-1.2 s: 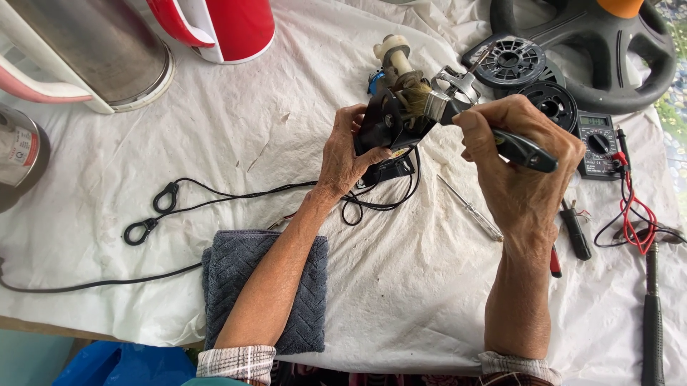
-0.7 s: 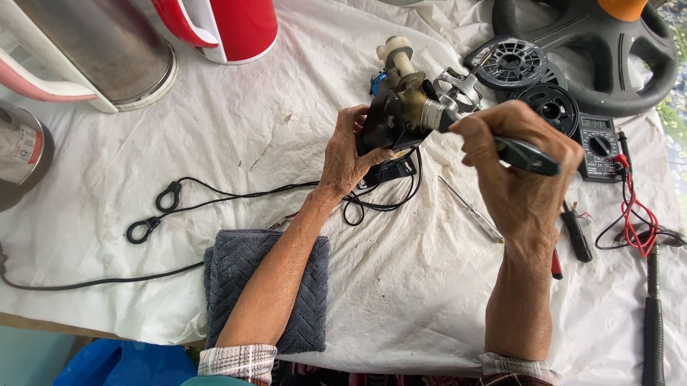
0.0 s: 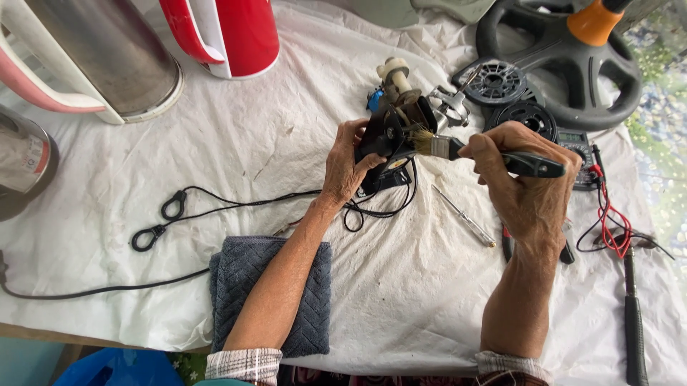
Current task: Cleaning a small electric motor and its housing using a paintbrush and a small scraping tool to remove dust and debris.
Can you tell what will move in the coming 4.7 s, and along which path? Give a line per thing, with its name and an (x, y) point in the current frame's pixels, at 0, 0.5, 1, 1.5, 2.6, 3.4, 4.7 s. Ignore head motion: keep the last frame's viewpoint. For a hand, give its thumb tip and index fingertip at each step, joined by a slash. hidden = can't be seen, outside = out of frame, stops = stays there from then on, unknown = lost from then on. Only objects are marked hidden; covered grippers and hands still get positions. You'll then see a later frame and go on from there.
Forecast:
black motor housing with cords: (395, 131) (398, 131) (399, 133) (400, 133) (364, 114) (302, 93) (296, 92)
black-handled paintbrush: (478, 154) (409, 218) (418, 208) (390, 204) (455, 174) stops
left hand: (385, 154)/(370, 124) (387, 149)/(371, 123) (388, 149)/(370, 123) (387, 155)/(371, 123) (380, 148)/(341, 103) (325, 115)/(279, 84) (365, 155)/(357, 148)
right hand: (477, 133)/(467, 156) (399, 224)/(398, 223) (414, 209)/(411, 216) (382, 215)/(379, 209) (447, 185)/(447, 180) (445, 186)/(445, 179) (448, 189)/(449, 184)

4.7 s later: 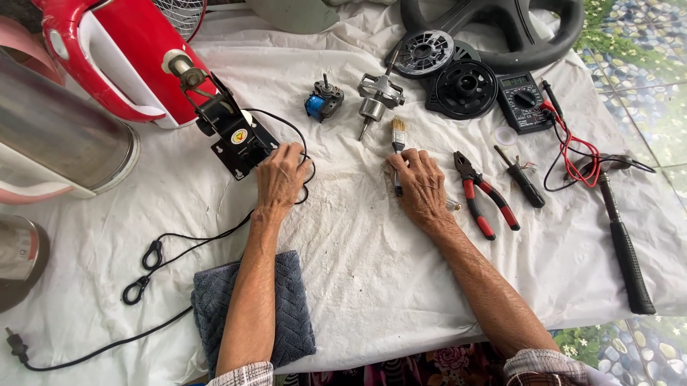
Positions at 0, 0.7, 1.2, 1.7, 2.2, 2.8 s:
black-handled paintbrush: (398, 154) (398, 154) (398, 154) (404, 149) (408, 146) (445, 137)
silver motor rotor with shaft and bracket: (378, 99) (378, 99) (376, 97) (353, 155) (345, 161) (340, 164)
left hand: (311, 160)/(302, 155) (371, 133)/(358, 127) (361, 108)/(362, 119) (330, 164)/(334, 173) (322, 173)/(318, 169) (340, 181)/(321, 161)
right hand: (392, 169)/(392, 165) (395, 175)/(394, 164) (397, 179)/(395, 163) (399, 166)/(395, 157) (399, 155)/(400, 143) (463, 132)/(436, 133)

